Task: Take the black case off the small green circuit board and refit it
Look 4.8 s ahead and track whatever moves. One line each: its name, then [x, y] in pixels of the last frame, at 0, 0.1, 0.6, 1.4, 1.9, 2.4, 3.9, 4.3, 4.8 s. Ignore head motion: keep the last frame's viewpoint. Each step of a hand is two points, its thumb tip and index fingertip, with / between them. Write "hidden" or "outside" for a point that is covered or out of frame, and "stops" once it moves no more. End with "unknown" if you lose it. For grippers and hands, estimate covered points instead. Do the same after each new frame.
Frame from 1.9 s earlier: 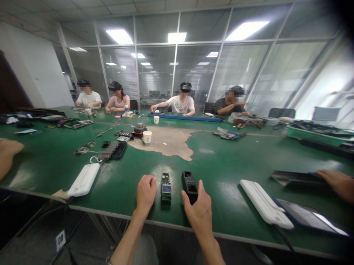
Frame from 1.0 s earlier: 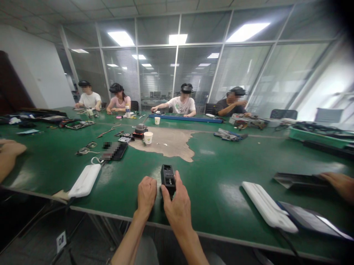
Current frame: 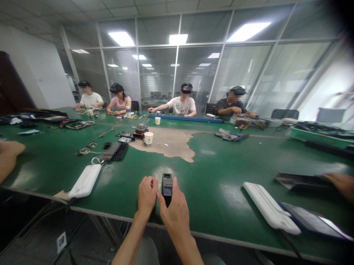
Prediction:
black plastic case: [168, 188] [168, 188] [171, 180] [188, 188] [188, 188] [175, 182] [168, 189] [169, 187] [194, 186]
right hand: [161, 193]/[174, 178] [161, 195]/[175, 179] [167, 187]/[180, 173] [183, 192]/[200, 181] [184, 193]/[198, 182] [172, 190]/[185, 176] [165, 197]/[174, 182] [166, 194]/[175, 181] [189, 191]/[202, 181]

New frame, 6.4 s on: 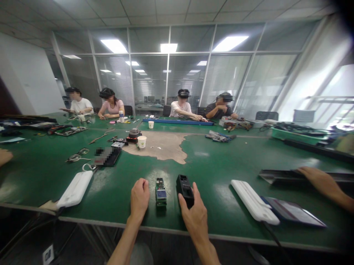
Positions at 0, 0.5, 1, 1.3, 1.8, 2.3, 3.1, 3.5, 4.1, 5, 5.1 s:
black plastic case: [185, 189] [162, 185] [160, 191] [160, 191] [175, 182] [184, 190] [184, 190] [171, 184] [160, 192] [172, 180] [177, 181]
right hand: [182, 195]/[195, 183] [158, 192]/[170, 176] [156, 200]/[168, 184] [156, 199]/[167, 183] [172, 190]/[185, 176] [181, 196]/[192, 185] [181, 196]/[193, 185] [169, 191]/[180, 178] [157, 199]/[168, 182] [170, 187]/[181, 173] [175, 188]/[186, 174]

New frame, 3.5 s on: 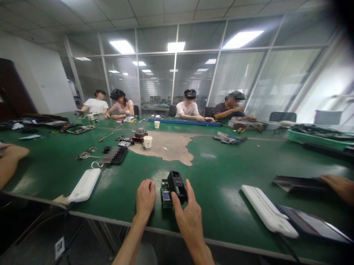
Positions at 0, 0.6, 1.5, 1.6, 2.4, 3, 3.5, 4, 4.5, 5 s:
black plastic case: [177, 186] [166, 193] [179, 182] [184, 184] [190, 193] [189, 193] [178, 187] [167, 188] [165, 194] [165, 195]
right hand: [176, 193]/[187, 181] [163, 201]/[174, 184] [177, 190]/[188, 175] [181, 191]/[193, 177] [187, 199]/[200, 186] [187, 199]/[197, 187] [177, 193]/[189, 179] [165, 196]/[175, 179] [162, 203]/[174, 186] [161, 202]/[171, 185]

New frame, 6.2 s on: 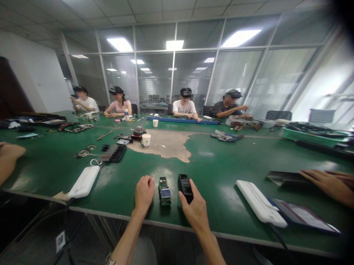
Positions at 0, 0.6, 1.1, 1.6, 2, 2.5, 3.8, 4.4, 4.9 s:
black plastic case: [185, 188] [184, 189] [185, 189] [183, 188] [163, 184] [162, 190] [185, 188] [184, 188] [165, 184]
right hand: [182, 192]/[191, 179] [181, 194]/[193, 179] [184, 194]/[194, 179] [181, 190]/[192, 178] [161, 191]/[169, 174] [158, 198]/[169, 180] [181, 192]/[195, 180] [182, 193]/[192, 180] [164, 192]/[173, 175]

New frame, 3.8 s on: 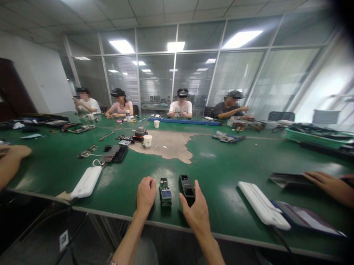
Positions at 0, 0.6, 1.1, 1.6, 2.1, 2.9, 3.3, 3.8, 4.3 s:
black plastic case: [187, 189] [186, 189] [167, 185] [165, 192] [164, 191] [188, 189] stops
right hand: [182, 193]/[197, 181] [184, 194]/[194, 181] [166, 193]/[175, 176] [162, 202]/[172, 183] [163, 199]/[170, 183] [186, 193]/[199, 181] [185, 197]/[197, 184] [184, 198]/[200, 185] [186, 194]/[197, 183]

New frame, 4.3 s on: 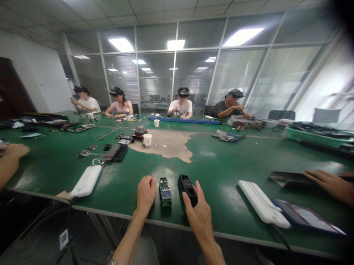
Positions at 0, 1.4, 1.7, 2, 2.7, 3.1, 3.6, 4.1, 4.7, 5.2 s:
black plastic case: [187, 190] [165, 192] [165, 192] [172, 181] [186, 190] [187, 190] [171, 183] [164, 191] [165, 193] [168, 184]
right hand: [186, 193]/[197, 181] [162, 198]/[176, 181] [163, 197]/[171, 182] [170, 187]/[182, 172] [184, 195]/[196, 183] [183, 196]/[196, 183] [170, 189]/[182, 173] [163, 197]/[173, 181] [162, 200]/[172, 183] [165, 192]/[177, 177]

